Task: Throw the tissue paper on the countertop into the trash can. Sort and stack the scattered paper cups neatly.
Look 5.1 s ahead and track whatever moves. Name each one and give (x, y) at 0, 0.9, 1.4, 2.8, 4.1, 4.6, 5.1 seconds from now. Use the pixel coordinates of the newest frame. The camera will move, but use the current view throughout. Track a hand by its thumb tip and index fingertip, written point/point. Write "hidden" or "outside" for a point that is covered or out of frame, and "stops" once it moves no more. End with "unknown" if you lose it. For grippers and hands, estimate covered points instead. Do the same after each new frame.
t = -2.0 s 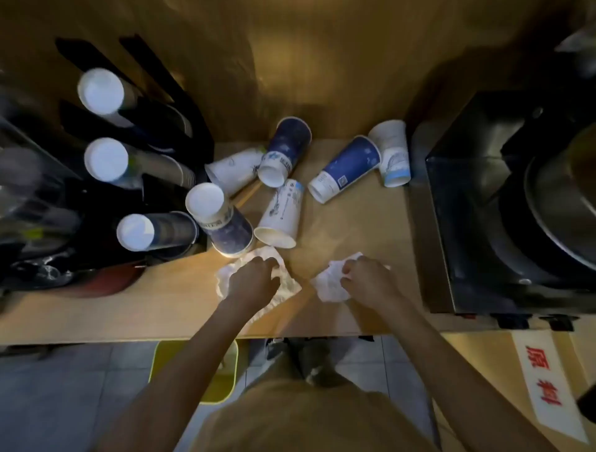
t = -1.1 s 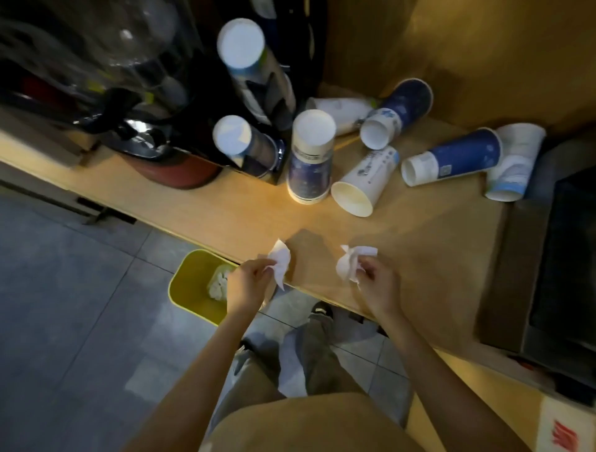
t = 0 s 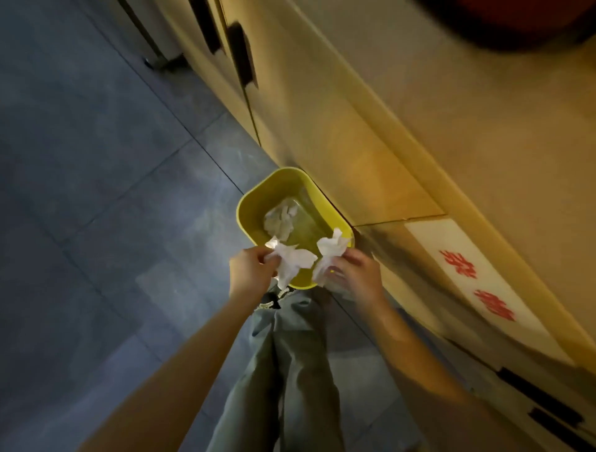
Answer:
crumpled off-white tissue: (291, 262) (300, 244) (300, 244) hidden hidden hidden hidden
crumpled white tissue: (330, 253) (305, 235) hidden hidden hidden hidden hidden
left hand: (275, 254)/(275, 254) (294, 258)/(293, 261) (368, 214)/(346, 223) outside outside outside outside
right hand: (328, 263)/(326, 253) (321, 243)/(319, 239) (427, 225)/(424, 229) outside unknown

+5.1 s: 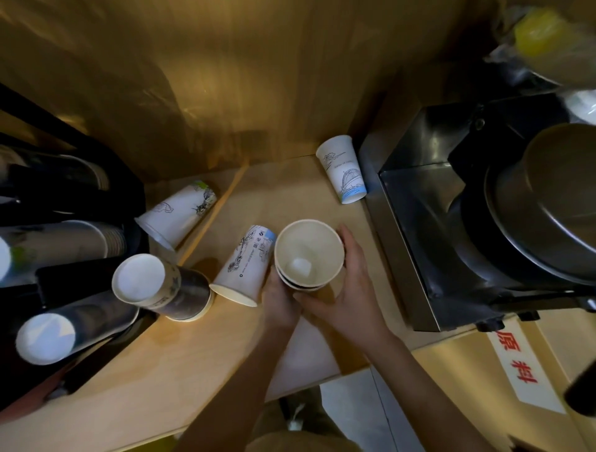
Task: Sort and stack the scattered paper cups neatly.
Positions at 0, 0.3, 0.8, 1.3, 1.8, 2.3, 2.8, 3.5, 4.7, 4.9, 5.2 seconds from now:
blue paper cup: (308, 253) (299, 262) (298, 264) (291, 260) stops
white printed paper cup: (244, 266) (244, 266) (252, 251) (248, 243) (249, 193) (284, 183) (276, 194) hidden hidden hidden hidden
white paper cup with blue base: (341, 169) (341, 169) (341, 169) (341, 169) (354, 151) (337, 134) (317, 110) (252, 149) (223, 151) (229, 155) (233, 163)
white paper cup with green base: (175, 215) (175, 215) (175, 215) (175, 215) (175, 215) (175, 215) (175, 215) (175, 215) (182, 190) (170, 151) (189, 103)
left hand: (312, 278)/(291, 258) (306, 285)/(288, 266) (266, 318)/(245, 271) (254, 288)/(234, 234) (268, 207)/(240, 157) (304, 189)/(277, 160) (293, 212)/(270, 164) (281, 200)/(228, 171) (186, 217)/(151, 182) (178, 177)/(127, 134) (199, 138)/(168, 100)
right hand: (293, 295)/(330, 224) (290, 297)/(321, 233) (289, 297)/(313, 234) (311, 280)/(324, 216) (351, 178)/(360, 158) (321, 164)/(348, 145) (306, 139)/(336, 108) (261, 206)/(272, 161) (238, 204)/(249, 157) (242, 207)/(252, 161) (238, 209)/(250, 163)

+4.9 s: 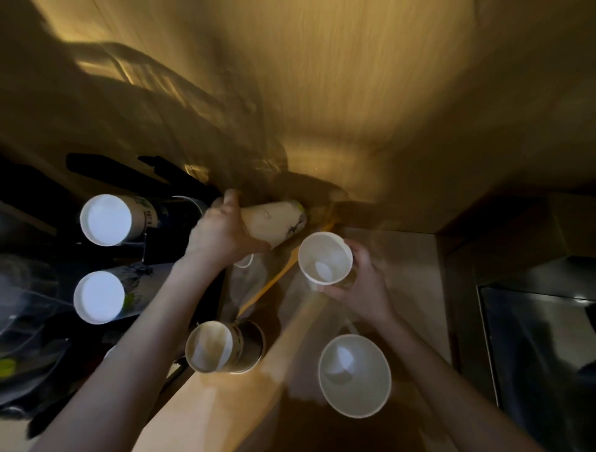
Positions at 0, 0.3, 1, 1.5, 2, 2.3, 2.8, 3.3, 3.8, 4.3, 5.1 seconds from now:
blue paper cup: (354, 376) (354, 376) (354, 376) (354, 376) (354, 376) (366, 364) (360, 354) (349, 377) stops
white paper cup with green base: (270, 225) (306, 230) (340, 260) (362, 259) (434, 356) (438, 381) (436, 371) (432, 401) stops
stack of blue paper cups: (224, 347) (224, 347) (224, 347) (224, 347) (224, 347) (224, 347) (224, 347) (224, 347) (219, 359) (250, 322) (235, 339)
left hand: (268, 248)/(238, 197) (305, 258)/(286, 201) (363, 285)/(345, 235) (379, 281)/(349, 228) outside/(378, 324) (374, 404)/(360, 320) (369, 388)/(350, 302) (227, 399)/(230, 397) (234, 396)/(208, 351) (236, 375)/(221, 331) (251, 396)/(209, 265)
right hand: (317, 286)/(341, 240) (314, 289)/(337, 243) (318, 289)/(337, 243) (347, 286)/(374, 250) (407, 380)/(456, 343) (410, 401)/(462, 371) (407, 397)/(472, 358) (353, 361)/(378, 300) (192, 376)/(191, 311) (239, 326)/(244, 286) (291, 376)/(282, 332)

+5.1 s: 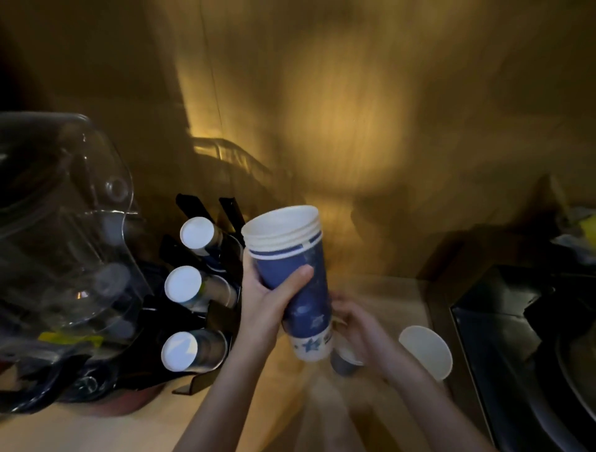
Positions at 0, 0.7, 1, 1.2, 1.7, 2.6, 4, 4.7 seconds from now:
stack of blue paper cups: (293, 281) (317, 382) (322, 392) (333, 394) (344, 410) (361, 424) (348, 417) (359, 444)
white paper cup with ink drawing: (281, 222) (347, 313) (435, 292) (480, 321) (424, 350) (450, 362) hidden hidden
white illustrated paper cup: hidden hidden (350, 331) (359, 339) (371, 360) (402, 369) (419, 354) (450, 357)
left hand: (317, 277)/(284, 236) (360, 376)/(334, 302) (363, 388)/(334, 317) (373, 393)/(342, 327) (377, 413)/(350, 340) (407, 436)/(385, 349) (367, 383)/(347, 346) (400, 426)/(383, 368)
right hand: (326, 304)/(314, 297) (350, 315)/(346, 280) (474, 276)/(484, 253) (482, 312)/(527, 293) (402, 352)/(447, 324) (374, 372)/(388, 329) (397, 347)/(435, 322) (371, 366)/(375, 321)

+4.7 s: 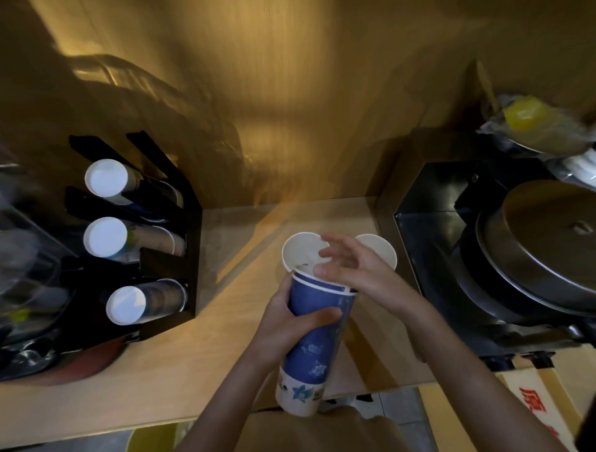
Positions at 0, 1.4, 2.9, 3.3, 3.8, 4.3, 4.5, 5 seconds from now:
stack of blue paper cups: (312, 341) (304, 247) (334, 205) (301, 199) (311, 223) (305, 249) (303, 251) (226, 194)
left hand: (342, 317)/(326, 274) (329, 253)/(281, 193) (327, 258)/(287, 200) (310, 209)/(272, 147) (330, 247)/(319, 187) (318, 270)/(307, 224) (316, 272)/(305, 232) (250, 199)/(176, 162)
right hand: (309, 272)/(316, 234) (366, 217)/(337, 228) (313, 228)/(347, 191) (349, 206)/(327, 206) (325, 241)/(316, 224) (318, 254)/(317, 235) (321, 250)/(320, 235) (251, 169)/(206, 200)

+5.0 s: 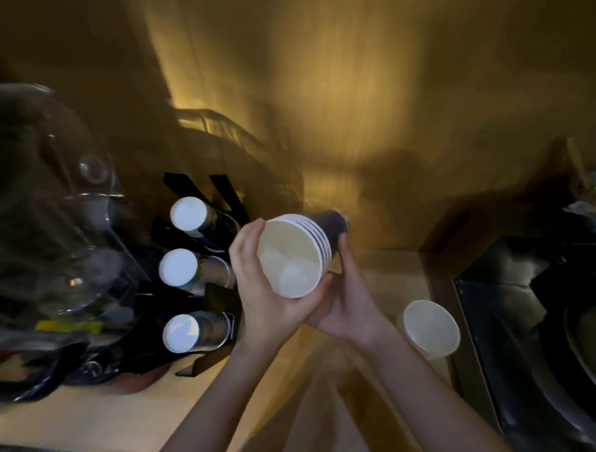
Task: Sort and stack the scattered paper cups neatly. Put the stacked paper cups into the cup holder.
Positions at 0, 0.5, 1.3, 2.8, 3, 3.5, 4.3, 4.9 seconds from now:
stack of blue paper cups: (301, 252) (217, 172) (193, 201) (206, 212) stops
white illustrated paper cup: (430, 329) (430, 329) (430, 329) (430, 329) (430, 330) (422, 306) (275, 269) (131, 342)
left hand: (328, 266)/(262, 219) (218, 240)/(182, 192) (193, 201)/(161, 156) (382, 311)/(384, 284) (412, 351)/(422, 293) (424, 336)/(411, 267) (245, 354)/(238, 322) (152, 404)/(93, 306)
right hand: (329, 232)/(276, 250) (191, 240)/(210, 175) (178, 230)/(204, 191) (467, 349)/(456, 322) (460, 368)/(456, 336) (435, 335)/(413, 348) (257, 335)/(262, 271) (137, 379)/(142, 324)

